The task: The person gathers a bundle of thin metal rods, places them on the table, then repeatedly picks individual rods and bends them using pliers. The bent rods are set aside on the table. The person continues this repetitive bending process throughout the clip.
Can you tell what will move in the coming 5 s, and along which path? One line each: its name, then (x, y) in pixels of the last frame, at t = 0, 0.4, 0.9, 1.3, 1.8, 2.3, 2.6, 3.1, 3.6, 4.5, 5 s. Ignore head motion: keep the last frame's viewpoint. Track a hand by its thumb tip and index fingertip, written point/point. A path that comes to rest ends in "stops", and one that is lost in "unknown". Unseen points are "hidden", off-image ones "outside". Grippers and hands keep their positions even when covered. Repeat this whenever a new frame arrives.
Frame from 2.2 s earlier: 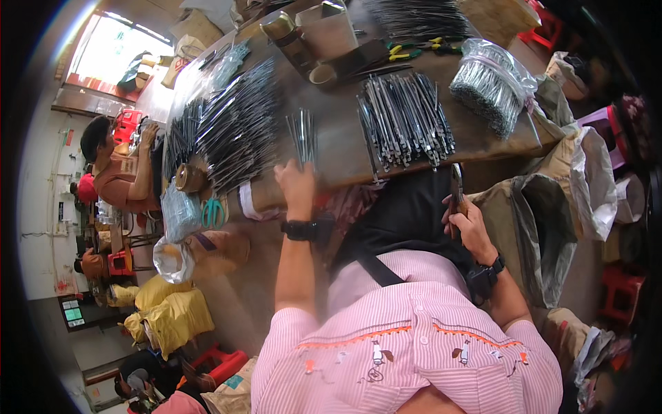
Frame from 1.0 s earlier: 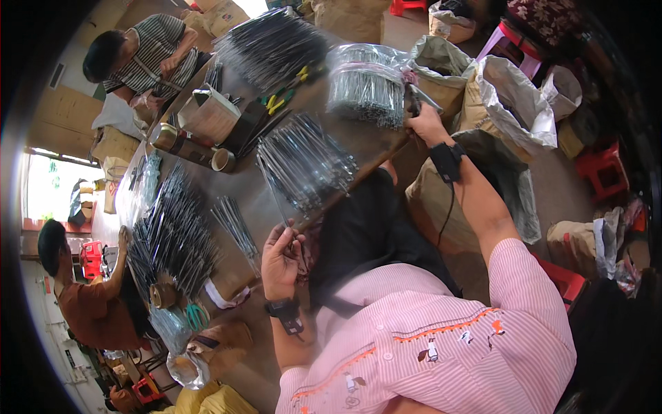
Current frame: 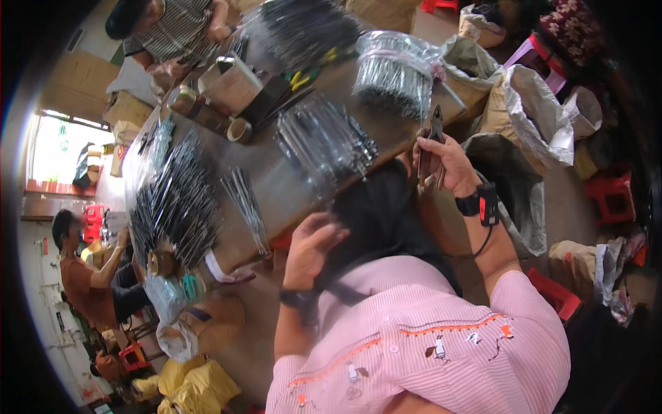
brown-handled pliers: (433, 140) (405, 165) (412, 165) (401, 176) (397, 183) (407, 197) (394, 206) (392, 205) (376, 203) (370, 208) (415, 179)
flat metal rod: (303, 196) (340, 193) (319, 192) (356, 197) (358, 231) (404, 215) (407, 219) (408, 212) (342, 199) hidden hidden
thin metal wire: (411, 146) (370, 202) (369, 198) (377, 213) (376, 207) (376, 185) (378, 182) (378, 182) hidden hidden hidden
left hand: (330, 226)/(331, 217) (358, 220)/(353, 212) (357, 224)/(352, 214) (374, 237)/(374, 220) (366, 211)/(367, 214) (363, 212)/(366, 202) (360, 211)/(364, 199) (363, 210)/(367, 200) (333, 216)/(328, 208) (302, 170)/(292, 168) (285, 198)/(285, 193)
right hand: (422, 138)/(418, 137) (381, 181)/(386, 173) (387, 176)/(386, 164) (384, 191)/(382, 181) (381, 198)/(378, 190) (411, 227)/(391, 212) (405, 226)/(387, 205) (406, 220)/(400, 212) (389, 222)/(380, 210) (384, 233)/(368, 226) (419, 198)/(406, 191)

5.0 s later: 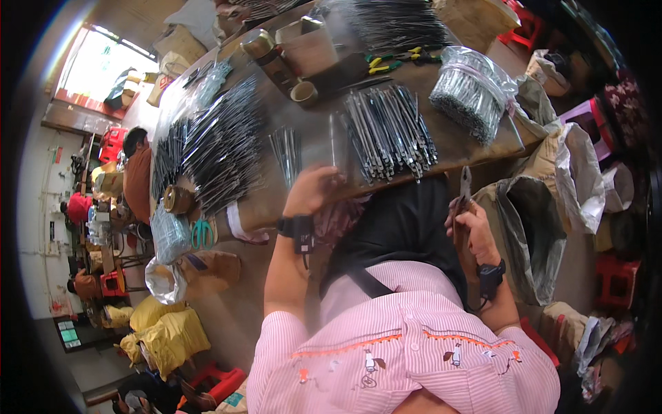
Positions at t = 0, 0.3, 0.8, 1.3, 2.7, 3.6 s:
brown-handled pliers: (462, 197) (498, 170) (505, 123) (515, 151) (462, 183) (454, 193)
flat metal rod: (333, 145) (335, 154) (355, 171) (343, 178) (371, 182) (422, 188)
thin metal wire: hidden hidden hidden (501, 138) (417, 204) (420, 221)
left hand: (330, 174)/(332, 169) (330, 186)/(333, 175) (345, 204)/(348, 193) (336, 213)/(339, 205) (397, 221)/(396, 211) (409, 224)/(414, 225)
right hand: (460, 216)/(450, 206) (501, 170)/(489, 165) (491, 132)/(494, 130) (508, 144)/(504, 142) (438, 190)/(439, 181) (429, 205)/(431, 200)

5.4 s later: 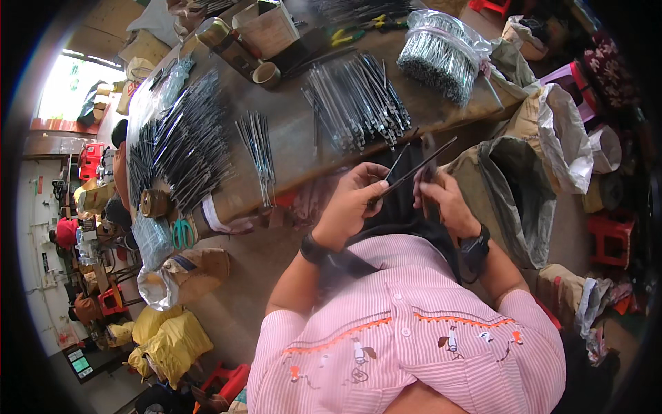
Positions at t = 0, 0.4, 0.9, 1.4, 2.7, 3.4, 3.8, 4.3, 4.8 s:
brown-handled pliers: (428, 166) (443, 139) (444, 143) (442, 150) (433, 179) (422, 193) (397, 204) (399, 207) (397, 198)
flat metal rod: (417, 169) (406, 159) (399, 146) (390, 145) (395, 164) (406, 146) (408, 152) (423, 168) (416, 154)
thin metal wire: (396, 162) (401, 175) (397, 178) (394, 180) (395, 190) (397, 176) (406, 177) (406, 185) hidden
left hand: (385, 182)/(386, 175) (393, 197)/(391, 191) (380, 193)/(376, 194) (377, 189)/(374, 193) (378, 194)/(373, 189) (372, 183)/(369, 176) (371, 184)/(367, 177) (373, 186)/(373, 179) (369, 182)/(370, 175)
right hand: (421, 192)/(414, 181) (422, 150)/(422, 142) (424, 151)/(423, 146) (426, 157)/(425, 153) (421, 177)/(416, 179) (438, 220)/(413, 209) (417, 230)/(396, 229) (421, 227)/(403, 236) (408, 217)/(398, 220)

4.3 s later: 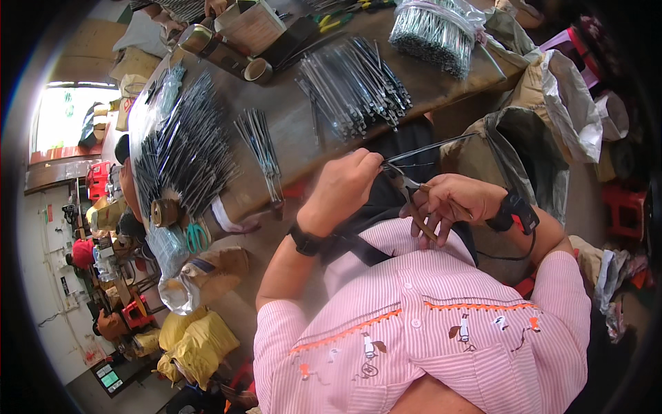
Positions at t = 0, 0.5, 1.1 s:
brown-handled pliers: (407, 189) (405, 179) (398, 172)
flat metal rod: (427, 147) (419, 133) (396, 132)
right hand: (431, 208)/(413, 219) (418, 198)/(408, 202) (405, 192)/(409, 197)

